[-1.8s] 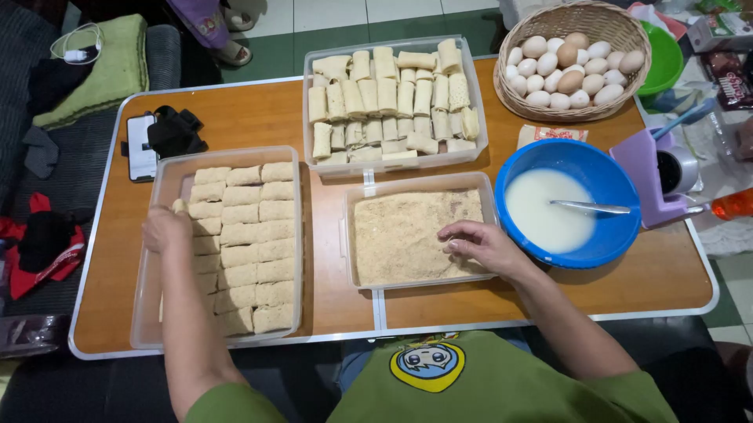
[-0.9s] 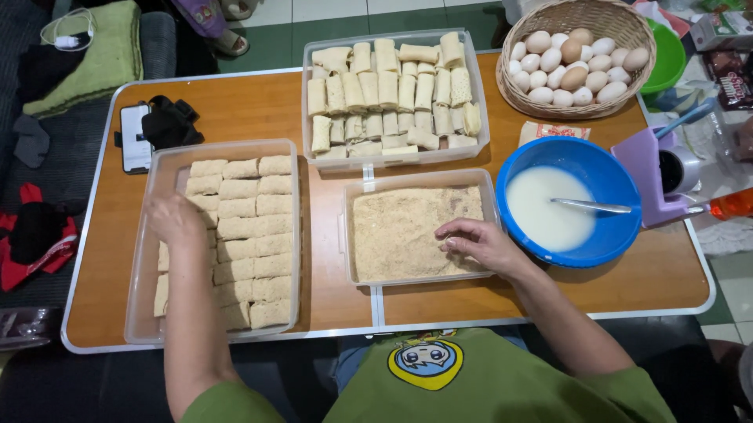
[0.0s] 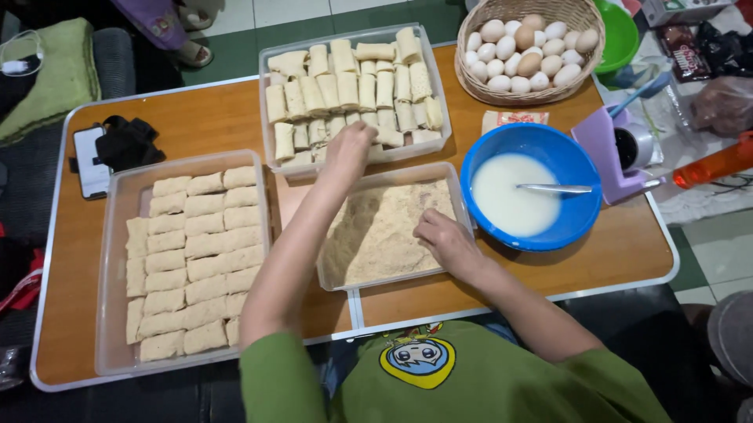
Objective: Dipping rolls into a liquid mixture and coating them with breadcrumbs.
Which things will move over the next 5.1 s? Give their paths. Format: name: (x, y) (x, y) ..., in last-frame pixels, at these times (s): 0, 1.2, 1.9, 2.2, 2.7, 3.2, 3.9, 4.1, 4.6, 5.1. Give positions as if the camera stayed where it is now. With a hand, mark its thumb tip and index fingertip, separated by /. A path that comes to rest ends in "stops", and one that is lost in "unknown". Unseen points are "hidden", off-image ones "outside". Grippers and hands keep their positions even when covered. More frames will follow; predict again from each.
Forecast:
pale filled crepe roll: (389, 137) (382, 120) (454, 153) (493, 172) (503, 174) (496, 166) stops
metal fork: (553, 188) (553, 188) (553, 188) (553, 188) (533, 192) (530, 179) (529, 209) (533, 183) (543, 183) (540, 189)
left hand: (360, 144)/(375, 135) (378, 128)/(375, 114) (441, 161)/(445, 143) (479, 180)/(487, 160) (494, 177)/(494, 162) (488, 169)/(486, 151) stops
right hand: (417, 241)/(419, 237) (416, 244)/(408, 238) (518, 179)/(518, 174) (506, 171)/(495, 170) (537, 189)/(536, 172) (557, 186)/(546, 186) (552, 211)/(539, 207) (559, 191)/(552, 192) (570, 197)/(566, 197) (569, 197)/(553, 196)

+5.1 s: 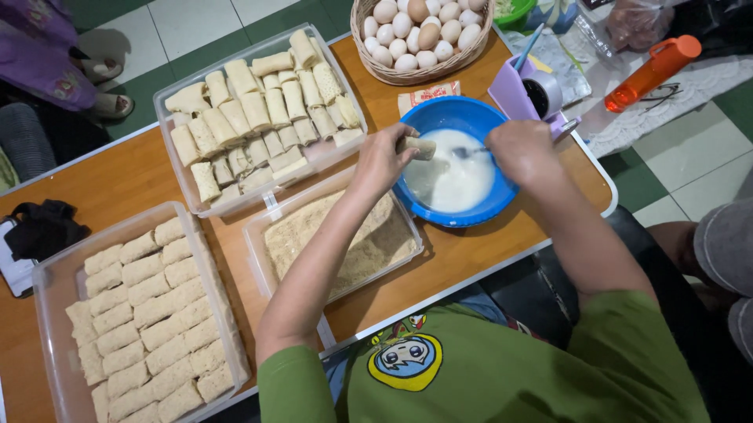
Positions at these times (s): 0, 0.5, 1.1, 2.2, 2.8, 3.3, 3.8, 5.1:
pale filled crepe roll: (418, 148) (416, 148) (416, 150) (417, 149) (417, 150) (416, 149) (417, 152) (443, 190)
metal fork: (480, 150) (470, 149) (481, 178) (478, 180) (484, 172) (467, 170) (496, 169) (491, 154)
left hand: (418, 151)/(412, 133) (418, 152)/(413, 132) (417, 153)/(413, 135) (417, 153)/(414, 135) (418, 153)/(415, 135) (418, 151)/(416, 134) (417, 155)/(415, 140) (439, 182)/(440, 175)
right hand: (506, 153)/(492, 155) (490, 149)/(480, 152) (506, 169)/(502, 171) (499, 178)/(488, 179) (505, 168)/(499, 170) (483, 175)/(476, 172) (520, 162)/(518, 163) (518, 156)/(514, 159)

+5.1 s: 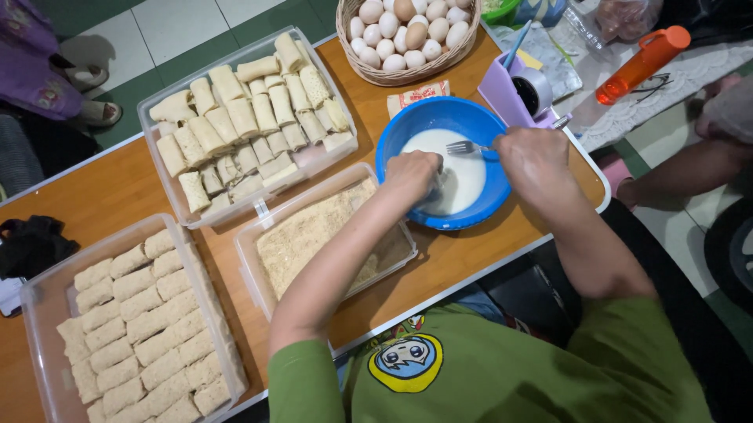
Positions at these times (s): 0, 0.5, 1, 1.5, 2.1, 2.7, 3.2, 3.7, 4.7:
pale filled crepe roll: (433, 188) (421, 180) (421, 180) (421, 180) (421, 180) (413, 186) (419, 179) (419, 179) (425, 177)
metal fork: (480, 149) (476, 150) (466, 155) (461, 174) (453, 166) (447, 177) (460, 167) (450, 157) (452, 189)
left hand: (430, 179)/(431, 172) (415, 157)/(422, 151) (395, 184)/(405, 174) (394, 177)/(405, 166) (392, 172)/(402, 162) (389, 171)/(404, 157) stops
right hand: (508, 150)/(504, 153) (504, 153)/(499, 156) (492, 160)/(488, 161) (480, 176)/(474, 176) (482, 170)/(477, 171) (477, 180)/(473, 182) (487, 178)/(480, 174) (475, 163)/(470, 160) (480, 206)/(477, 201)

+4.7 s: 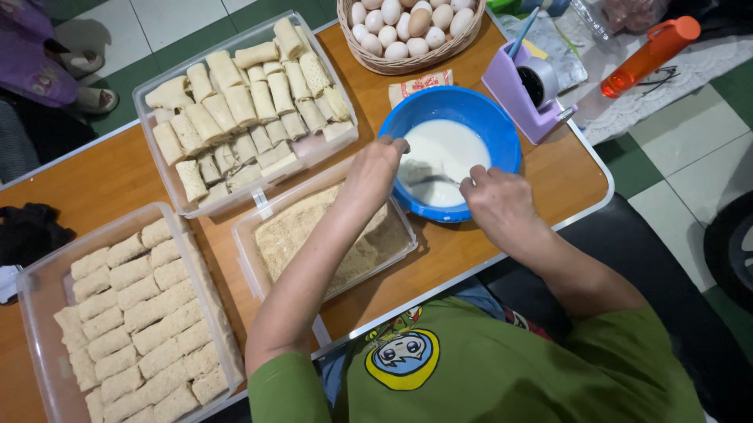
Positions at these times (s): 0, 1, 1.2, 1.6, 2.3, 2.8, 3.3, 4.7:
pale filled crepe roll: (424, 168) (429, 152) (429, 165) (426, 163) (422, 172) (420, 178) stops
metal fork: (451, 181) (457, 146) (456, 152) (472, 143) (469, 169) (467, 136) (480, 152) (451, 189)
left hand: (389, 159)/(403, 146) (388, 160)/(402, 145) (388, 158)/(402, 145) (387, 160)/(401, 146) (385, 159)/(400, 145) (385, 160)/(400, 145) (386, 159)/(401, 146) (400, 165)/(410, 161)
right hand: (479, 198)/(477, 193) (483, 149)/(475, 150) (485, 160)/(478, 160) (502, 150)/(494, 149) (490, 169)/(481, 169) (492, 138)/(481, 137) (506, 150)/(494, 151) (468, 191)/(461, 190)

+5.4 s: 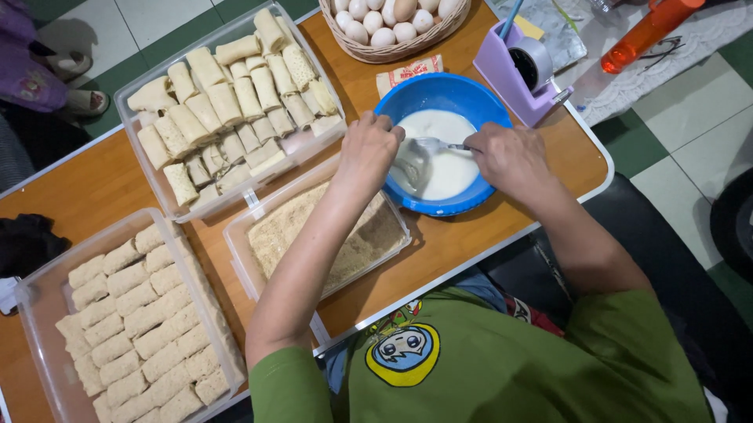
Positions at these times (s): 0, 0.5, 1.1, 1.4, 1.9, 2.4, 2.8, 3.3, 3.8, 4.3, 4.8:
pale filled crepe roll: (412, 172) (412, 172) (412, 172) (411, 168) (414, 173) (415, 182) (416, 185) (420, 187) (429, 184) (422, 162) (420, 159)
metal fork: (455, 147) (480, 135) (474, 152) (448, 169) (447, 177) (448, 183) (452, 182) (457, 185) (460, 187) (459, 171) (458, 168)
left hand: (387, 144)/(396, 135) (385, 143)/(394, 133) (381, 146)/(392, 135) (383, 145)/(393, 136) (399, 151)/(407, 153) (400, 176)/(407, 170) (406, 179)/(410, 173) (410, 189)/(418, 180) (418, 190)/(435, 172) (418, 168)/(427, 148) (414, 162)/(427, 142)
right hand: (475, 148)/(471, 147) (499, 139)/(494, 139) (496, 152)/(493, 153) (465, 169)/(458, 168) (466, 181)/(459, 180) (469, 187)/(462, 183) (474, 183)/(465, 179) (476, 189)/(470, 185) (477, 185)/(471, 181) (481, 173)/(474, 168) (481, 169)/(474, 166)

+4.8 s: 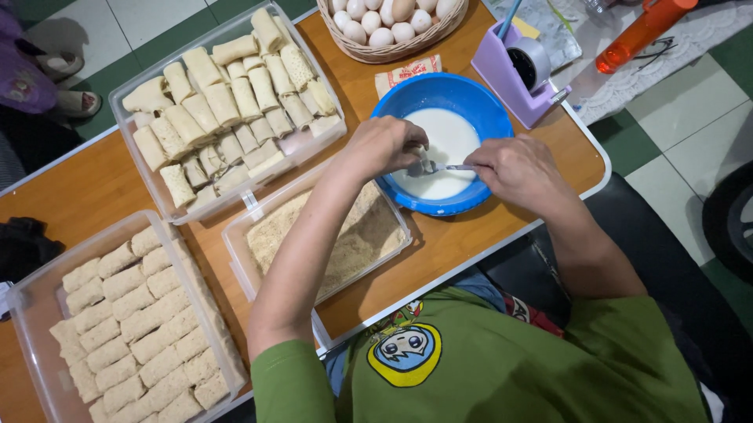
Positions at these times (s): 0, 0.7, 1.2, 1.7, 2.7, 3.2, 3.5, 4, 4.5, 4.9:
pale filled crepe roll: (416, 159) (420, 155) (421, 154) (402, 148) (290, 234) (313, 228) (305, 228) stops
metal fork: (454, 167) (457, 164) (460, 162) (447, 147) (454, 142) stops
left hand: (411, 162)/(423, 141) (413, 154)/(418, 135) (415, 152)/(418, 134) (388, 142)/(393, 131) (287, 230)/(276, 221) (305, 223)/(297, 213) (274, 231)/(278, 216) (282, 245)/(279, 228) (319, 272)/(291, 243) (283, 237)/(280, 231)
right hand: (477, 168)/(470, 165) (483, 164)/(475, 160) (483, 163)/(477, 159) (457, 153)/(457, 145) (353, 246)/(343, 241) (331, 214)/(325, 207) (311, 212)/(301, 211) (312, 227)/(310, 225) (366, 245)/(341, 212) (334, 215)/(333, 209)

